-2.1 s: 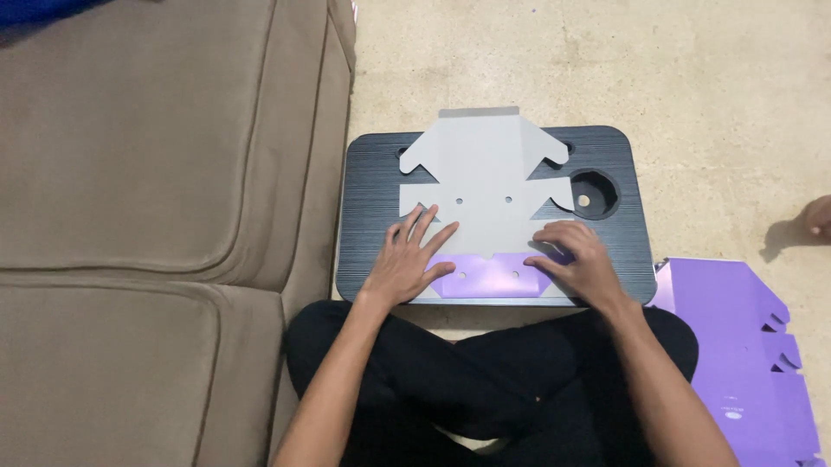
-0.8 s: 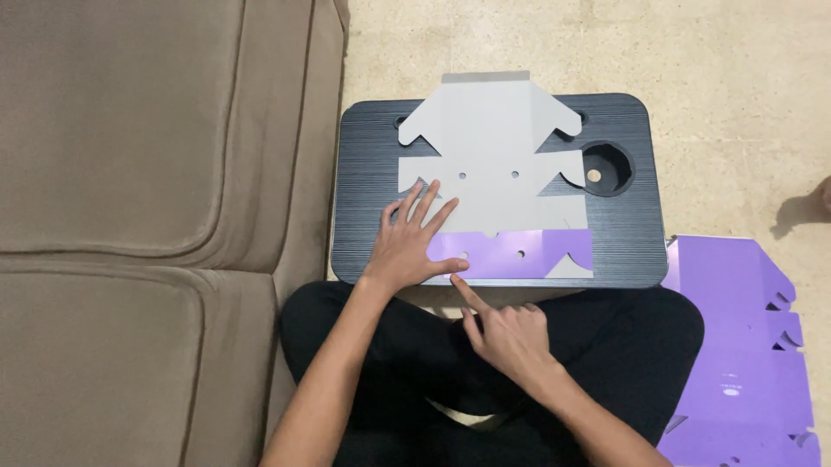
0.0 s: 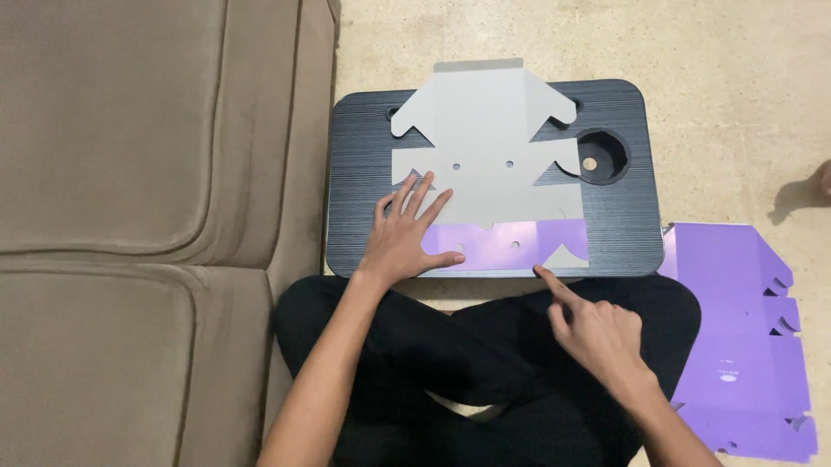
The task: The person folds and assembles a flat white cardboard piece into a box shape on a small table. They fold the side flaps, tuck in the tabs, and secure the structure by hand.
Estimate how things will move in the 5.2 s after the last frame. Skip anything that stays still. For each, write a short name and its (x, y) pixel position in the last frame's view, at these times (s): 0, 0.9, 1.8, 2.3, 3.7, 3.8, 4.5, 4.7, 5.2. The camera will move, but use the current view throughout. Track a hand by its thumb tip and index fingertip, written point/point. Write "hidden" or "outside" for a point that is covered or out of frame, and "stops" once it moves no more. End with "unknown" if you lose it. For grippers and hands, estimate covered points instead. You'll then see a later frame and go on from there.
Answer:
white and purple cardboard box blank: (484, 173) (484, 173) (484, 171) (484, 171) (500, 163) (505, 154) (541, 176) (531, 184) (530, 180)
left hand: (466, 260)/(451, 194) (468, 261)/(450, 194) (462, 244)/(457, 197) (463, 249)/(458, 199) (457, 251)/(470, 226) (451, 245)/(473, 230) (412, 176)/(422, 185) (387, 185)/(407, 179) (402, 277)/(420, 225)
right hand: (555, 307)/(540, 273) (503, 309)/(479, 268) (467, 308)/(450, 266) (492, 303)/(469, 271) (562, 250)/(574, 226) (571, 249)/(601, 214) (490, 233)/(476, 206) (456, 237)/(448, 190) (449, 229)/(452, 181)

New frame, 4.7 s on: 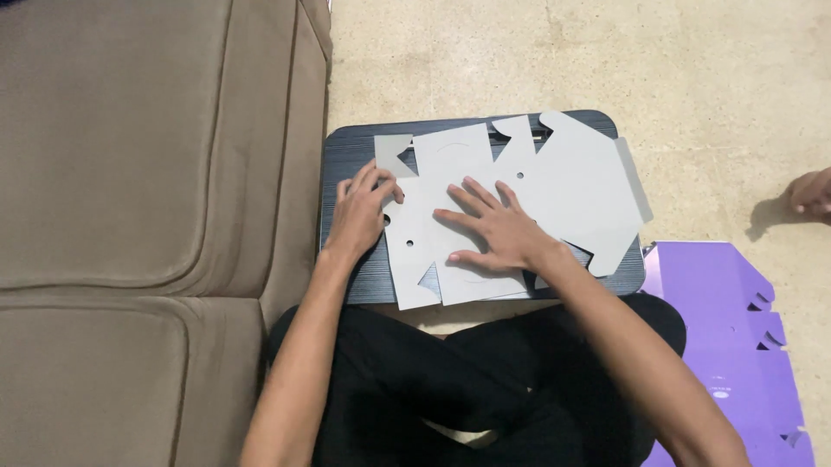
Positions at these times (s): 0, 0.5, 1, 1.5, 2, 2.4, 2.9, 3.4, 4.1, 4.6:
left hand: (377, 211)/(395, 205) (392, 301)/(408, 250) (404, 286)/(408, 269) (401, 235)/(400, 211) (404, 259)/(406, 232) stops
right hand: (443, 260)/(435, 215) (437, 252)/(439, 206) (439, 261)/(439, 213) (444, 254)/(441, 215) (453, 250)/(445, 227) (405, 259)/(439, 218) (420, 258)/(437, 213) (420, 263)/(441, 207) (419, 262)/(440, 202) (408, 263)/(439, 204)

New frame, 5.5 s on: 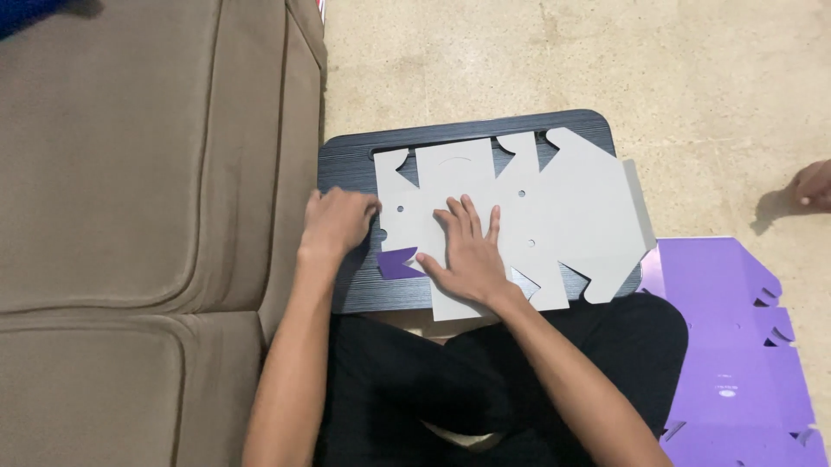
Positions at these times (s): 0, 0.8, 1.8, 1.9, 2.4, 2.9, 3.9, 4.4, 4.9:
left hand: (375, 210)/(379, 207) (393, 159)/(389, 174) (401, 223)/(392, 192) (399, 222)/(397, 196) (394, 213)/(392, 193) (393, 212)/(390, 193) (397, 217)/(389, 195) (389, 184)/(361, 150) (462, 337)/(479, 281)
right hand: (414, 254)/(435, 214) (404, 271)/(429, 213) (396, 183)/(432, 147) (396, 185)/(433, 144) (406, 179)/(439, 144) (419, 183)/(436, 148) (511, 250)/(502, 221) (544, 313)/(535, 270) (544, 310)/(536, 269)

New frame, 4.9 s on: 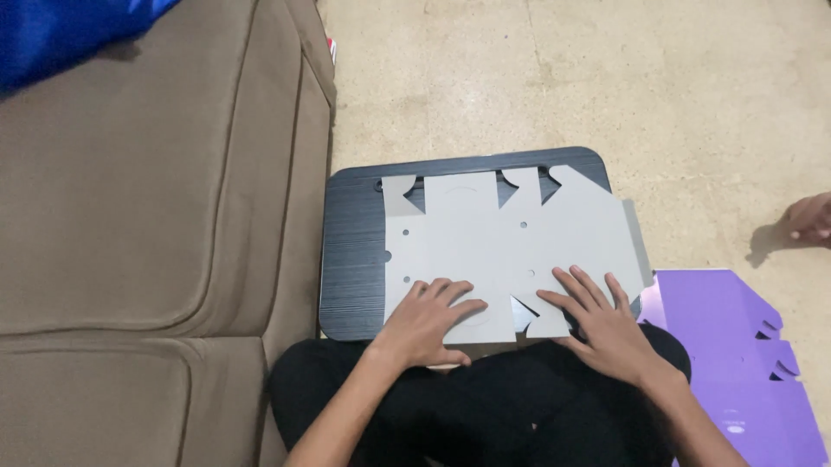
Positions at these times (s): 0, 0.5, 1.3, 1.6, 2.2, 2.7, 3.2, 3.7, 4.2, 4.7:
white and purple cardboard box blank: (514, 252) (515, 249) (516, 240) (518, 240) (506, 236) (502, 236) (511, 229) (522, 217) (515, 204) (504, 210)
left hand: (468, 363)/(483, 307) (446, 288)/(456, 257) (468, 282)/(466, 262) (467, 285)/(466, 267) (470, 289)/(470, 284) (467, 290)/(469, 286) (423, 276)/(361, 213) (407, 288)/(407, 275) (447, 258)/(439, 237) (463, 277)/(457, 273)
right hand: (549, 338)/(539, 296) (548, 327)/(540, 298) (514, 283)/(515, 251) (502, 283)/(496, 254) (495, 307)/(467, 259) (494, 317)/(486, 276) (525, 280)/(493, 259) (529, 249)/(514, 235) (520, 253)/(502, 242) (515, 268)/(494, 265)

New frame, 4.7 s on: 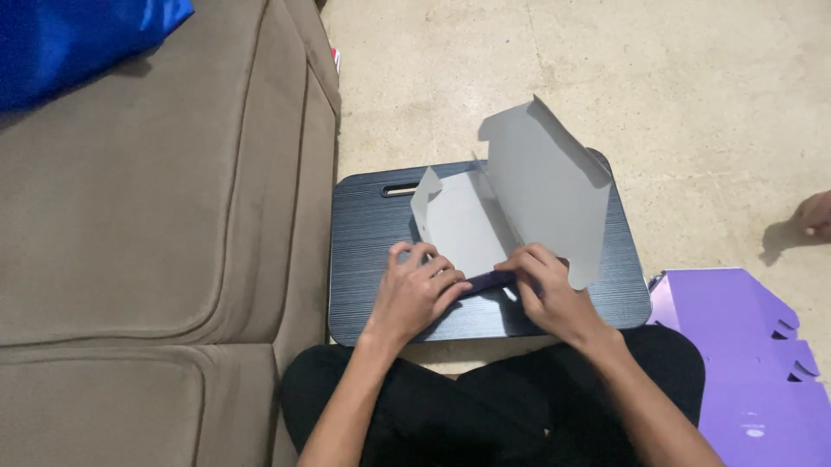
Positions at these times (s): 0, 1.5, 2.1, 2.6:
white and purple cardboard box blank: (506, 214) (439, 235) (448, 233) (444, 228)
left hand: (467, 282)/(461, 278) (433, 313)/(466, 268) (421, 293)/(462, 276) (460, 270)/(467, 259)
right hand: (519, 273)/(498, 270) (541, 286)/(549, 280) (510, 321)/(494, 287) (556, 268)/(512, 254)

